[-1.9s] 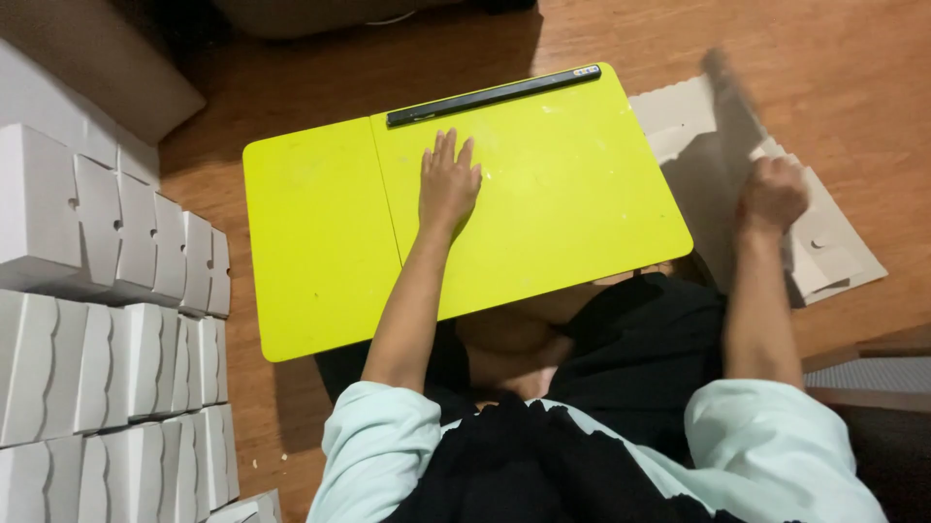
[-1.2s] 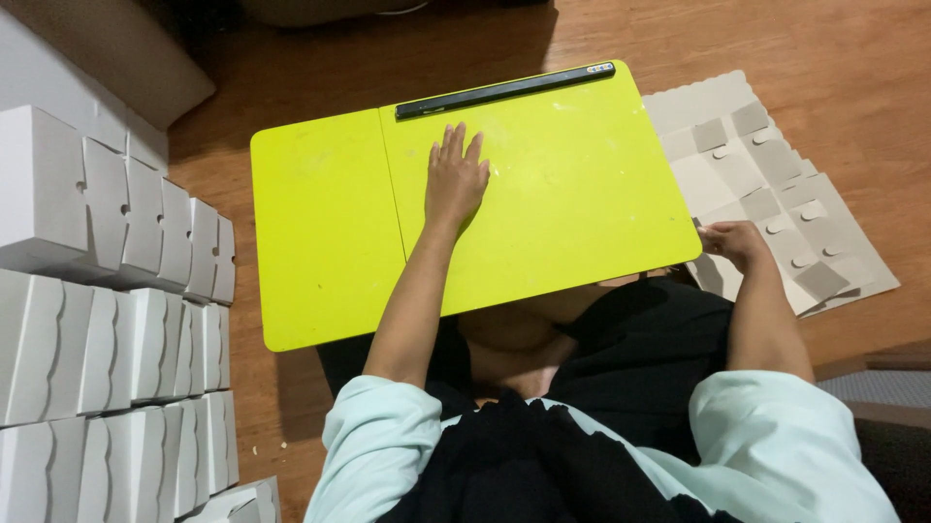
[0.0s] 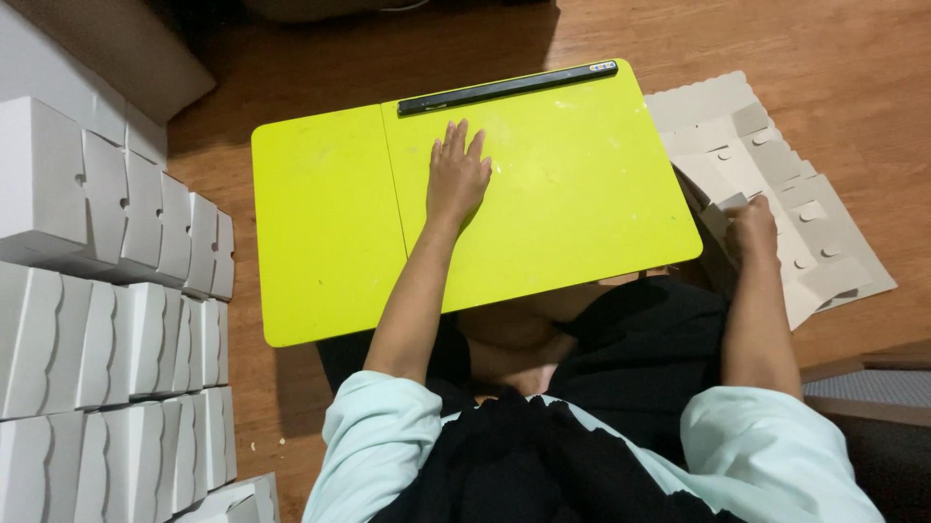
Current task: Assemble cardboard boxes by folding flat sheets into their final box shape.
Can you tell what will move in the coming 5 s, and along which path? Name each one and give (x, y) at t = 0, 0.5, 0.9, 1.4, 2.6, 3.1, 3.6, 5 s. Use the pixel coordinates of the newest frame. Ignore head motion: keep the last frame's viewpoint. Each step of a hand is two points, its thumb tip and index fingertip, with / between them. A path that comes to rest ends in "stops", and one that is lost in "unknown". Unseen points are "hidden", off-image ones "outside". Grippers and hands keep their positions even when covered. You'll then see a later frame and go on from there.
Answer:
die-cut cardboard box sheet: (745, 206) (743, 204) (741, 200) (747, 199) (760, 212) (769, 218) (757, 223) (735, 171)
right hand: (731, 211)/(742, 209) (738, 218)/(750, 204) (696, 212)/(756, 202) (714, 222)/(767, 199) (721, 227)/(707, 217) (728, 213)/(730, 205) (696, 212)/(695, 217) (782, 157)/(764, 154)

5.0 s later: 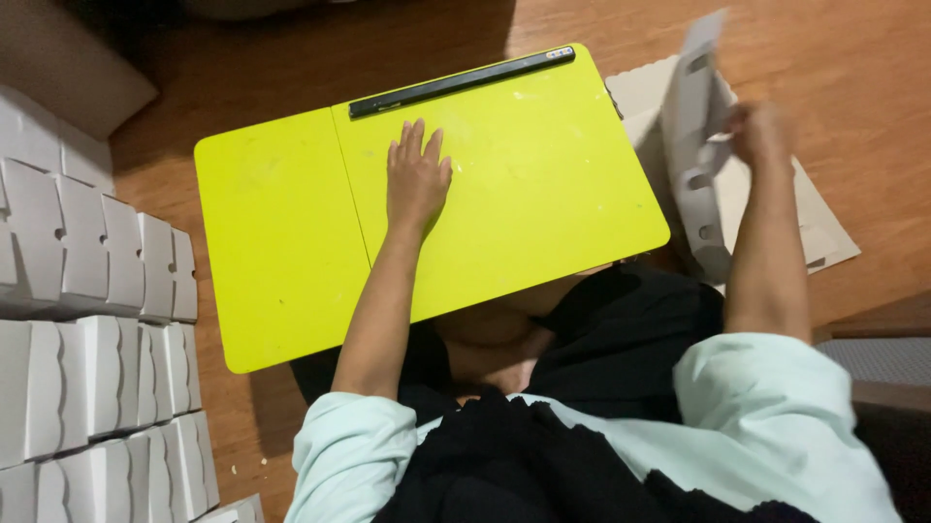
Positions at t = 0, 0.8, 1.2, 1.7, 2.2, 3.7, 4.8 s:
die-cut cardboard box sheet: (698, 145) (732, 107) (703, 110) (702, 149) (778, 80) (563, 116) (548, 88)
die-cut cardboard box sheet: hidden (686, 165) (688, 189) (742, 221) (704, 177) (673, 280) (604, 267)
left hand: (448, 161)/(438, 131) (446, 160)/(438, 131) (446, 158)/(438, 128) (448, 163)/(440, 135) (448, 164)/(439, 134) (505, 164)/(509, 162) (478, 137)/(517, 139)
right hand: (741, 128)/(724, 127) (762, 109)/(762, 116) (722, 123)/(716, 134) (699, 129)/(697, 125) (818, 144)/(813, 136) (883, 201)/(919, 184) (702, 198)/(707, 150)

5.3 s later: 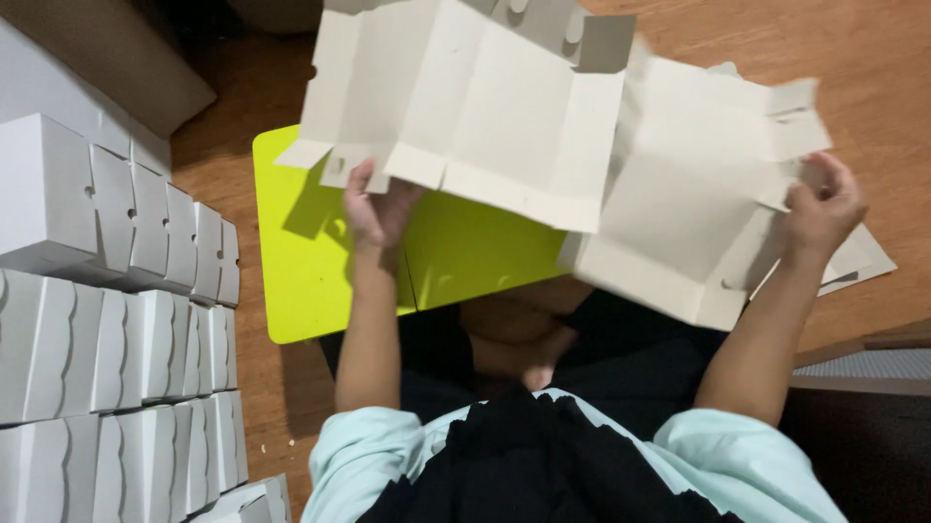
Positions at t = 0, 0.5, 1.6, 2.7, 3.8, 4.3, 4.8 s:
die-cut cardboard box sheet: (458, 102) (429, 157) (427, 152) (433, 148) (448, 151) (448, 141) (452, 151)
die-cut cardboard box sheet: (691, 189) (744, 202) (751, 209) (792, 207) (769, 210) (758, 211) (758, 211)
left hand: (373, 160)/(382, 134) (344, 189)/(341, 192) (356, 200)/(352, 189) (366, 189)/(354, 193) (376, 197)/(373, 186) (375, 172)/(369, 159) (334, 144)/(287, 133)
right hand: (795, 192)/(808, 153) (832, 209)/(837, 200) (671, 204)/(691, 189) (748, 256)/(749, 257) (724, 239)/(717, 226) (587, 118)/(592, 93) (591, 181)/(590, 152)

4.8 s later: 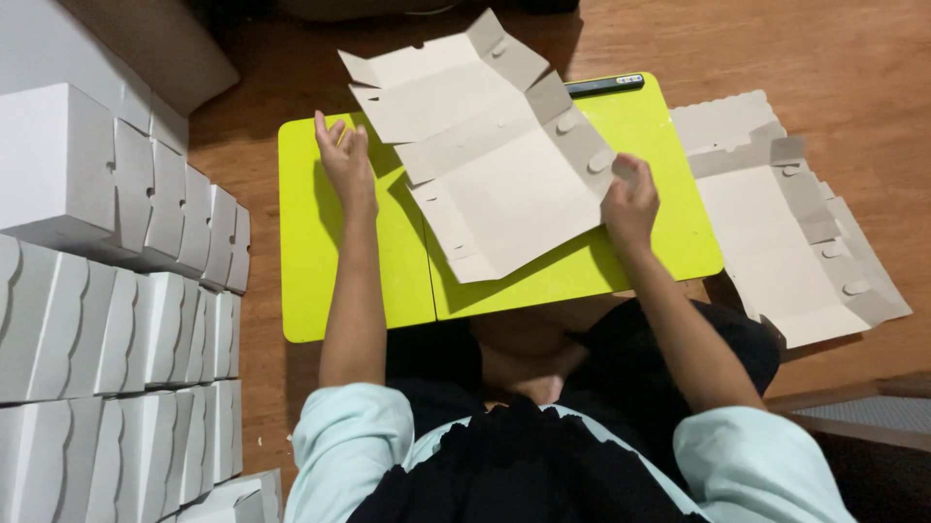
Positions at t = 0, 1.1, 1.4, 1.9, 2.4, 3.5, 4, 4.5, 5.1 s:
die-cut cardboard box sheet: (477, 148) (474, 156) (476, 167) stops
left hand: (362, 130)/(316, 115) (432, 278)/(426, 276) (430, 265)/(425, 253) (426, 266)/(423, 256) (511, 294)/(521, 268) (514, 320)/(516, 271) (459, 323)/(453, 277) (462, 325)/(457, 279) (466, 311)/(457, 269)
right hand: (613, 190)/(615, 161) (586, 246)/(582, 237) (585, 235)/(586, 237) (586, 249)/(588, 234) (585, 247)/(581, 225) (505, 329)/(517, 264) (505, 325)/(525, 260) (503, 324)/(519, 260) (527, 270)/(541, 225)

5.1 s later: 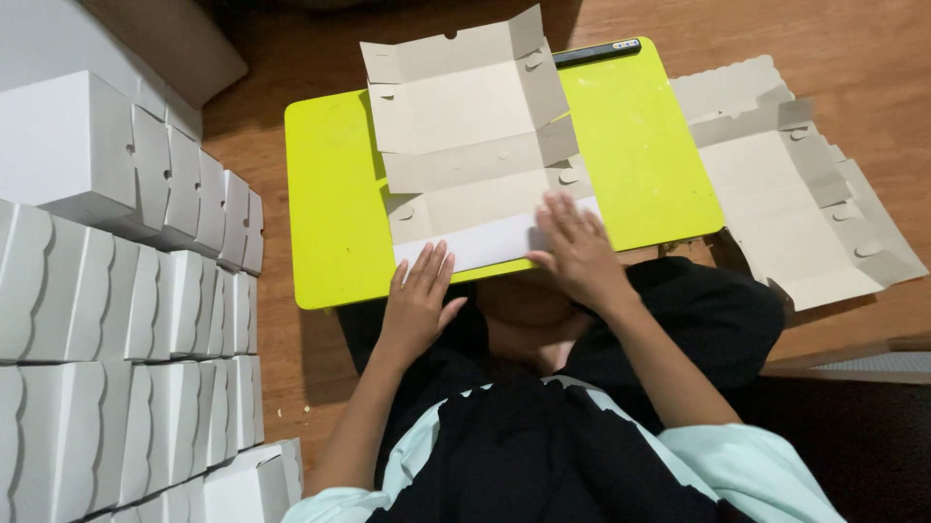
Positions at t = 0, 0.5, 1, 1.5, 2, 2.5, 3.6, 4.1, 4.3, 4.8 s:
die-cut cardboard box sheet: (474, 155) (476, 150) (480, 156) (481, 147) (473, 148) (469, 146) (474, 139) (483, 133) (482, 131) (487, 126)
left hand: (465, 299)/(455, 257) (428, 273)/(406, 220) (424, 307)/(423, 287) (404, 266)/(388, 233) (402, 272)/(376, 251) (447, 275)/(449, 259) (475, 284)/(474, 267) (488, 290)/(486, 263) (488, 289)/(484, 259) (453, 276)/(476, 243)
right hand: (525, 256)/(538, 210) (543, 235)/(532, 225) (549, 300)/(546, 289) (610, 268)/(648, 235) (589, 259)/(604, 242) (568, 253)/(579, 246) (512, 280)/(522, 247) (511, 288)/(528, 239) (511, 289)/(525, 239) (539, 251)/(525, 231)

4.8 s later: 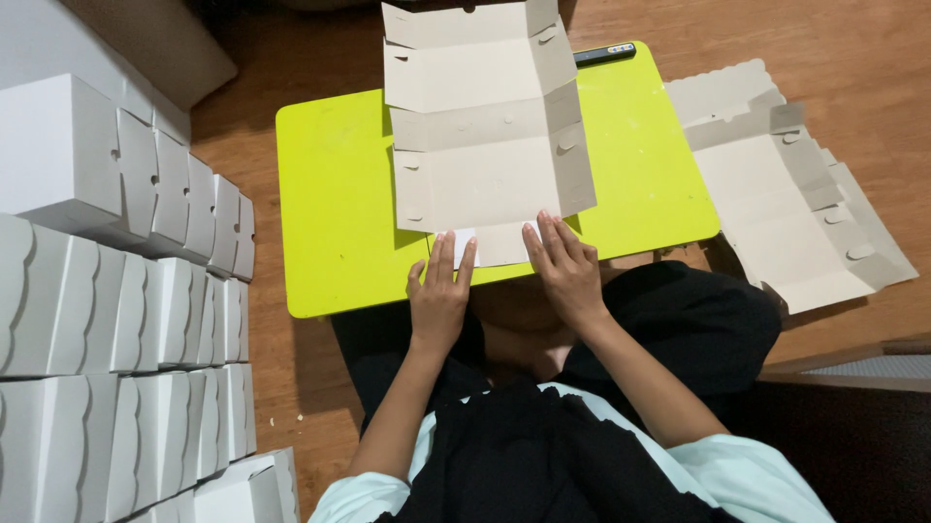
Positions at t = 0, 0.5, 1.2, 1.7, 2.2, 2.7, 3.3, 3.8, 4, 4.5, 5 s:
left hand: (451, 275)/(474, 242) (449, 271)/(474, 244) (451, 271)/(468, 246) (459, 297)/(475, 255) (391, 240)/(362, 208) (436, 228)/(424, 193) (473, 241)/(444, 190) (484, 226)/(469, 211) (470, 206)/(469, 203) (476, 163)/(457, 128) (492, 170)/(460, 137)
right hand: (538, 250)/(523, 230) (539, 250)/(522, 233) (540, 261)/(524, 241) (529, 268)/(533, 242) (534, 257)/(540, 240) (527, 268)/(589, 188) (518, 248)/(564, 176) (542, 164)/(543, 151) (531, 150)/(531, 140) (496, 167)/(506, 139) (487, 157)/(502, 124)

